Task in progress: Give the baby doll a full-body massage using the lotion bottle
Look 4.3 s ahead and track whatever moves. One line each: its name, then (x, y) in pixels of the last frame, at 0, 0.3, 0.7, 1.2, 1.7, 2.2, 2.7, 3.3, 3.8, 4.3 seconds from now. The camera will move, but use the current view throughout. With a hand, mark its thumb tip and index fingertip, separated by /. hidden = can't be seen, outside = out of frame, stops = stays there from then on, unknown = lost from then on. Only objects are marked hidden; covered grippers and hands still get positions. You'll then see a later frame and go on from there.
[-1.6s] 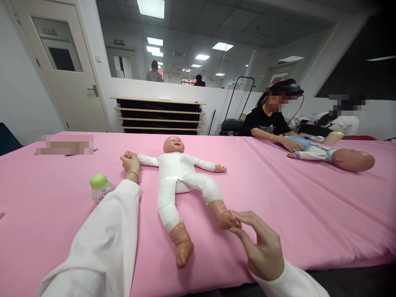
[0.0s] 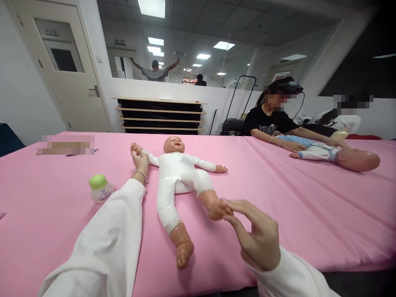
left hand: (145, 152)/(133, 144) (164, 151)/(164, 138) (169, 157)/(172, 146) unknown
right hand: (226, 213)/(222, 206) (185, 179)/(179, 176) (176, 186)/(170, 184) (224, 255)/(218, 249) (227, 250)/(222, 230) (206, 169)/(201, 171) (222, 162)/(217, 158) (224, 162)/(222, 156) (225, 155)/(225, 153) (173, 150)/(170, 147)

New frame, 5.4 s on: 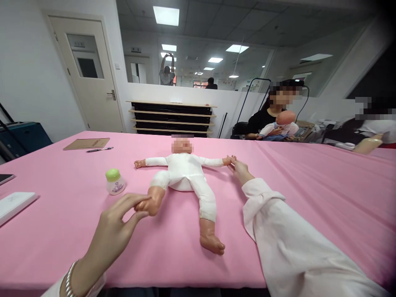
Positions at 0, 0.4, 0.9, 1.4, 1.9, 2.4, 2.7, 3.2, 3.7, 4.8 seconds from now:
left hand: (147, 209)/(150, 204) (190, 188)/(196, 195) (187, 191)/(195, 190) (153, 236)/(161, 228) (171, 170)/(177, 169) (174, 174)/(180, 171) (147, 218)/(155, 210) (143, 191)/(144, 184) (171, 171)/(176, 169) (167, 182)/(175, 178)
right hand: (229, 158)/(230, 156) (185, 150)/(184, 147) (189, 144)/(189, 142) (229, 163)/(229, 162) (194, 143)/(194, 140) (187, 146)/(187, 144) (229, 151)/(227, 148) (226, 146)/(226, 144) (181, 155)/(177, 154) (197, 142)/(196, 139)

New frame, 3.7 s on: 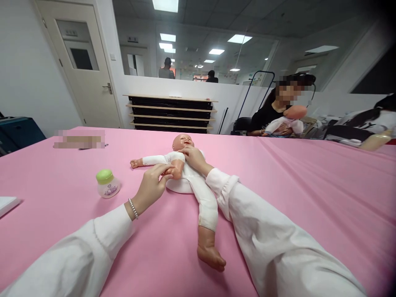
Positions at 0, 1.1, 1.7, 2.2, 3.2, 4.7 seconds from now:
left hand: (169, 173)/(175, 170) (164, 187)/(174, 183) (174, 187)/(185, 182) (137, 252)/(151, 241) (165, 184)/(161, 176) (170, 195)/(167, 180)
right hand: (181, 153)/(176, 152) (198, 139)/(197, 136) (188, 144)/(187, 142) (239, 166)/(242, 159) (202, 176)/(199, 171) (198, 183)/(199, 174)

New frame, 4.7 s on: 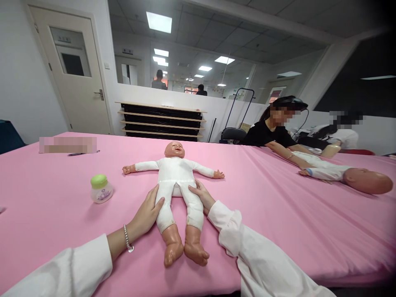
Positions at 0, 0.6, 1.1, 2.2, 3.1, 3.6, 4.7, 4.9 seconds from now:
left hand: (163, 197)/(160, 184) (208, 168)/(210, 158) unknown
right hand: (187, 185)/(189, 178) (217, 168)/(219, 167) (218, 166)/(217, 163) (217, 167)/(216, 164) (214, 167)/(214, 164) (222, 165)/(215, 170) (224, 173)/(224, 169) (222, 172)/(224, 167)

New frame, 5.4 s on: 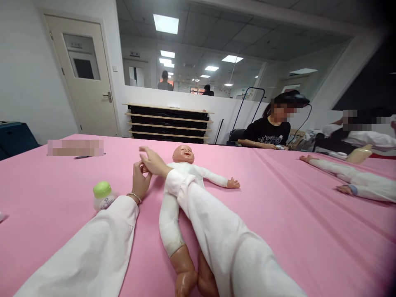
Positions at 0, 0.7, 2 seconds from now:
left hand: (152, 170)/(144, 161) (139, 164)/(144, 169) (145, 167)/(147, 164)
right hand: (143, 154)/(140, 150) (143, 169)/(142, 167) (146, 166)/(141, 164)

